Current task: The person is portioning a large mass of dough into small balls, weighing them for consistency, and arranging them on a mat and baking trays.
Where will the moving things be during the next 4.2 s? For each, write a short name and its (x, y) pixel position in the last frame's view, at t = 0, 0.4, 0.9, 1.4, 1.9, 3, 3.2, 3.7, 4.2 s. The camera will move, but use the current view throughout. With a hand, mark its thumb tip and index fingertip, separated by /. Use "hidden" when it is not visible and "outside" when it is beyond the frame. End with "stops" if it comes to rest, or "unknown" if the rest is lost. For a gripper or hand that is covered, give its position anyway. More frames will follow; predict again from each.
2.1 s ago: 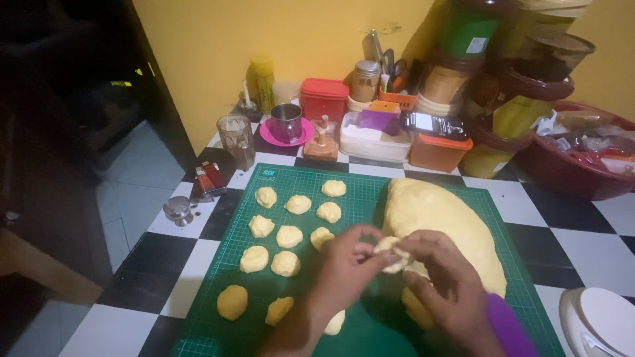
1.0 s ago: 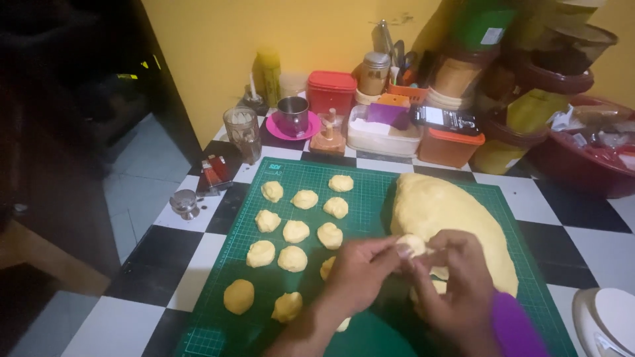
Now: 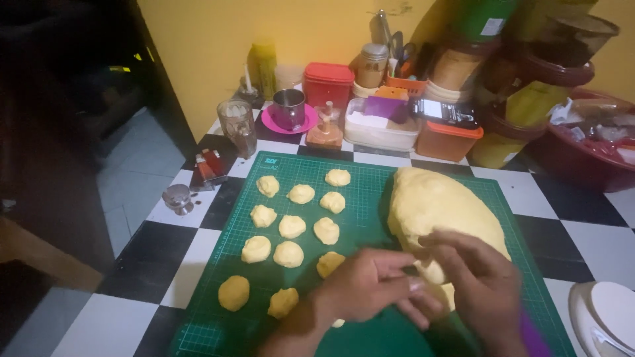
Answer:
small dough ball: (429, 269) (427, 263) (420, 263) (417, 261) (402, 241) outside outside outside outside
purple dough scraper: (531, 335) (531, 335) (531, 335) (531, 335) (531, 335) (531, 335) (531, 335) (514, 322) outside
left hand: (426, 287)/(441, 278) (417, 254)/(429, 247) (412, 247)/(430, 246) (420, 249)/(430, 250) (379, 224)/(420, 234) (423, 315)/(427, 273) (414, 312)/(418, 268) (401, 300)/(416, 279) (414, 301)/(420, 278)
right hand: (438, 248)/(433, 237) (438, 249)/(439, 222) (429, 255)/(492, 198) (428, 247)/(451, 208) (399, 274)/(429, 217) outside outside (498, 348)/(522, 298) outside

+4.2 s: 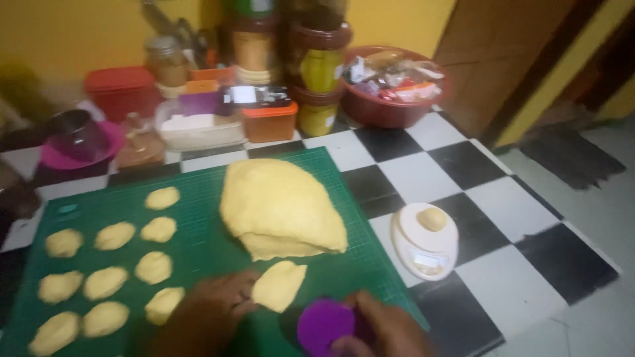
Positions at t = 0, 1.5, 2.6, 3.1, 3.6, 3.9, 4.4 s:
purple dough scraper: (328, 327) (349, 282) (362, 285) stops
left hand: (255, 304)/(260, 277) (236, 296)/(234, 238) (286, 320)/(279, 261) (293, 321)/(286, 266) (292, 315)/(283, 267) (292, 312)/(282, 267) (283, 311)/(272, 263)
right hand: (334, 345)/(342, 327) (353, 289)/(354, 254) (426, 232)/(436, 214) (521, 221)/(517, 209) (513, 220)/(513, 207) (487, 219)/(488, 207) (419, 223)/(427, 212)

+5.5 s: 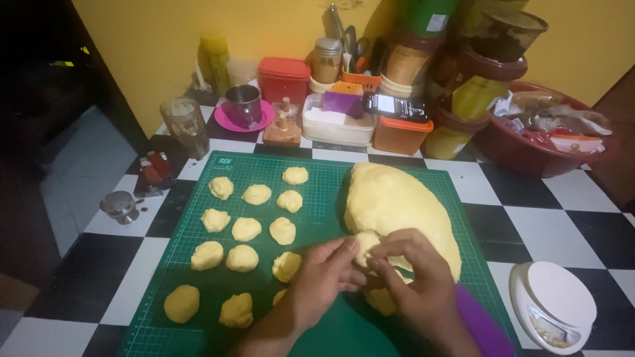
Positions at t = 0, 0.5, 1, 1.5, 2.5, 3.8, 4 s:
small dough ball: (366, 248) (366, 261) (374, 265) (365, 251) (368, 259) (370, 263) (374, 261)
left hand: (355, 240)/(368, 241) (361, 251)/(379, 263) (368, 260)/(378, 274) (367, 239)/(372, 230) (368, 246)/(362, 226) (367, 248)/(380, 262) (363, 242)/(389, 280)
right hand: (372, 260)/(372, 256) (368, 279)/(357, 256) (369, 268)/(364, 241) (382, 254)/(368, 237) (379, 255)/(405, 218) (360, 277)/(381, 226) (364, 276)/(395, 223)

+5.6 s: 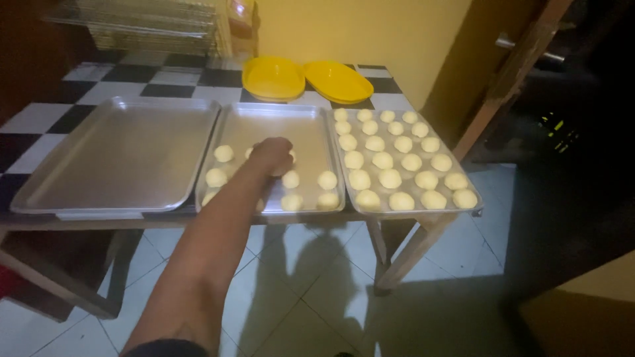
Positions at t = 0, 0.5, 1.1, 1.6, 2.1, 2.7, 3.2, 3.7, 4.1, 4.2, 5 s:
left hand: (288, 158)/(290, 150) (301, 160)/(295, 135) outside unknown

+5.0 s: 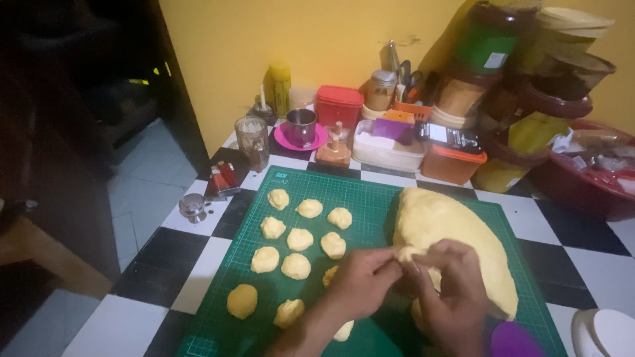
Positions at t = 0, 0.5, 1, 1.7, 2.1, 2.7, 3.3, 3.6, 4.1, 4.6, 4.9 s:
small dough ball: (410, 256) (407, 263) (405, 260) (422, 272) (421, 271) (414, 267) (413, 277) (410, 269) (398, 282) (400, 282) (553, 284)
left hand: (402, 261)/(415, 259) (412, 277)/(415, 267) (404, 255)/(409, 254) (418, 285)/(422, 290) (413, 266)/(424, 261) (420, 261)/(427, 264) (417, 264)/(420, 279) (399, 252)/(420, 263) (394, 250)/(425, 251) (381, 248)/(431, 252) (435, 315)/(435, 277)
right hand: (413, 268)/(419, 254) (416, 265)/(407, 256) (415, 270)/(416, 265) (441, 260)/(421, 256) (442, 259)/(418, 247) (420, 267)/(413, 240) (425, 275)/(424, 228) (402, 288)/(441, 233) (389, 299)/(424, 242) (398, 297)/(432, 249) (551, 296)/(600, 250)

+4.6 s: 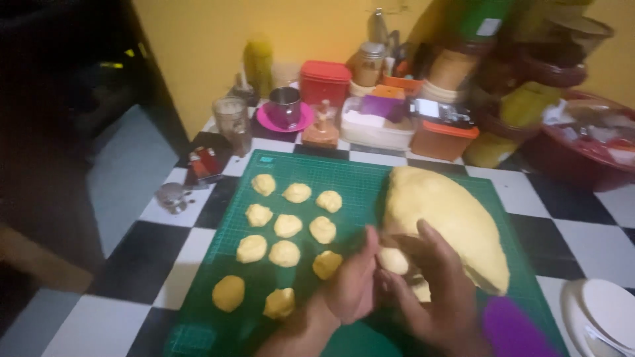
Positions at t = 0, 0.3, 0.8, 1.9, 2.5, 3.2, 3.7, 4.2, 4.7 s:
small dough ball: (393, 260) (544, 254) (633, 296) outside stops
purple dough scraper: (514, 328) (514, 328) (514, 328) (484, 342) outside (461, 298) (424, 291) (442, 273) (433, 281)
flat cut piece of dough: (420, 293) (420, 293) (420, 293) (420, 293) (436, 290) (428, 289) (423, 283) (400, 294) (395, 287)
left hand: (373, 227)/(424, 228) (429, 291)/(428, 253) (417, 304)/(426, 265) (442, 320)/(435, 263) (459, 313)/(451, 266) (437, 325)/(407, 307) (430, 320)/(388, 312) (415, 311)/(382, 309) (411, 313)/(382, 283)
right hand: (391, 275)/(425, 224) (544, 266)/(595, 218) (633, 311)/outside outside/(484, 345) outside/(472, 338) (470, 316)/(465, 295) (431, 321)/(424, 294) (444, 266)/(436, 255) (439, 283)/(439, 255)

